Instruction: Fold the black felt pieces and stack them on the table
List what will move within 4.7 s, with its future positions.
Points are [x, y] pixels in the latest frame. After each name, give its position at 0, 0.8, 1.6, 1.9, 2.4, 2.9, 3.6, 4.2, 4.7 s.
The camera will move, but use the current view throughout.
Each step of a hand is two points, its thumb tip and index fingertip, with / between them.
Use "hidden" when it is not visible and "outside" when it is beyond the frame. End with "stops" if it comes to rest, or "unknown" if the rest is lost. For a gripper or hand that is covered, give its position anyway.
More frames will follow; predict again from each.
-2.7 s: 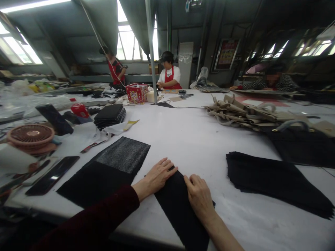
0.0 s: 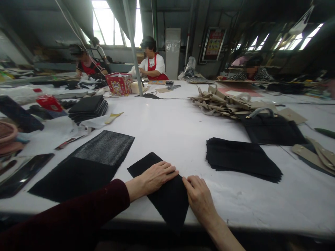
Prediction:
black felt piece: [163, 191] [163, 192] [161, 190] [161, 190] [161, 190] [162, 188] [188, 184] [234, 161] [240, 159]
left hand: [168, 178]/[180, 174] [175, 183]/[186, 178] [172, 185]/[189, 180] [171, 185]/[190, 181] [174, 186]/[191, 180] [155, 163]/[164, 161] [184, 169]/[182, 171] [224, 144]/[224, 142] [178, 154]/[177, 150]
right hand: [187, 184]/[182, 179] [193, 188]/[186, 182] [196, 192]/[190, 184] [196, 192]/[191, 185] [200, 192]/[193, 181] [193, 193]/[189, 182] [223, 192]/[215, 183] [248, 143]/[243, 142] unknown

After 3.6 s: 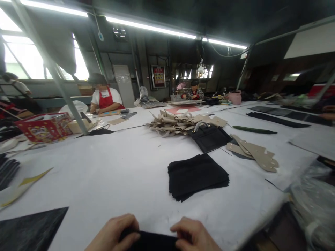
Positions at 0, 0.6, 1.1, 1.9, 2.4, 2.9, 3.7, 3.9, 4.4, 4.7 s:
black felt piece: [155, 243] [196, 178] [203, 172] stops
left hand: [138, 232]/[138, 236] [181, 166]/[181, 165] [133, 207]/[130, 202] outside unknown
right hand: [189, 234]/[179, 227] [199, 157]/[195, 157] unknown

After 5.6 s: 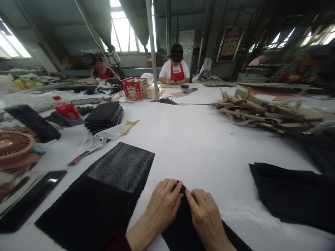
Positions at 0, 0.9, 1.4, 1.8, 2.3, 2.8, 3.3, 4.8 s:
black felt piece: [186, 227] [199, 243] [202, 249] outside outside outside outside outside
left hand: [179, 194]/[184, 184] [180, 199]/[188, 188] [182, 205]/[193, 191] [186, 210]/[199, 199] [191, 215]/[206, 205] [198, 218]/[213, 212] [205, 228]/[222, 222] [222, 250]/[246, 245]
right hand: [192, 199]/[185, 192] [201, 205]/[192, 196] [209, 214]/[199, 204] [216, 221]/[205, 211] [226, 232]/[214, 220] [236, 241]/[222, 228] outside/[230, 236] outside

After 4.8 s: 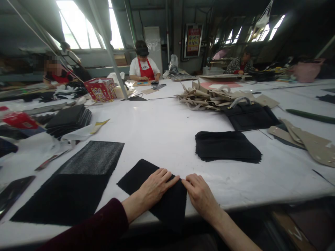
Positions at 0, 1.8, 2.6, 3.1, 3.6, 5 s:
black felt piece: [159, 195] [175, 182] [220, 153] [228, 147] stops
black felt piece: [63, 199] [63, 199] [63, 199] [63, 199] [56, 199] hidden
left hand: [167, 184]/[180, 177] [173, 169]/[173, 168] [208, 137]/[209, 136] [158, 156]/[157, 153] [89, 184]/[92, 188] unknown
right hand: [187, 185]/[182, 185] [196, 188]/[189, 173] [226, 136]/[221, 131] unknown

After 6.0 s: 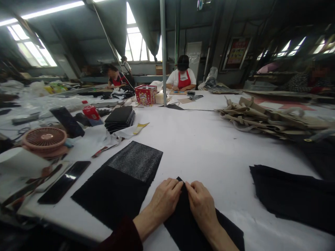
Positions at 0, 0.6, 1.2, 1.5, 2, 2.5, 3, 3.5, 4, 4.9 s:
black felt piece: [191, 222] [185, 212] [184, 211] [184, 211] [185, 212] [192, 220] [199, 227] [203, 235] [205, 243] outside
left hand: [179, 192]/[185, 186] [177, 189]/[184, 181] [177, 189]/[183, 182] [178, 189]/[183, 181] [178, 188]/[185, 179] [180, 185]/[186, 177] [179, 188]/[189, 179] [180, 192]/[192, 183] [184, 197]/[197, 188] [193, 206]/[206, 199]
right hand: [191, 190]/[185, 184] [190, 192]/[183, 184] [189, 192]/[183, 185] [189, 192]/[183, 185] [189, 191]/[183, 187] [190, 186]/[185, 182] [197, 192]/[190, 188] [202, 198]/[195, 194] [209, 204]/[201, 200] [222, 217]/[212, 209]

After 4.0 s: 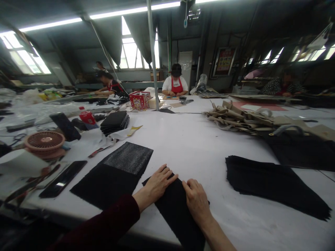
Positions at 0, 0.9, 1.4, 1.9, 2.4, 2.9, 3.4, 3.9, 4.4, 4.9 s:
left hand: [169, 184]/[179, 176] [175, 189]/[186, 183] [177, 192]/[190, 185] [181, 195]/[193, 190] [186, 198]/[198, 194] [189, 201]/[199, 196] [189, 204]/[202, 200] [188, 204]/[203, 200] [187, 202]/[198, 196] [171, 185]/[180, 181]
right hand: [188, 187]/[182, 185] [197, 195]/[190, 191] [202, 200]/[194, 195] [203, 202]/[195, 198] [206, 206]/[199, 200] [208, 208]/[200, 203] [211, 211]/[202, 205] [221, 218]/[211, 212] [207, 212]/[198, 197] [216, 220]/[204, 204]

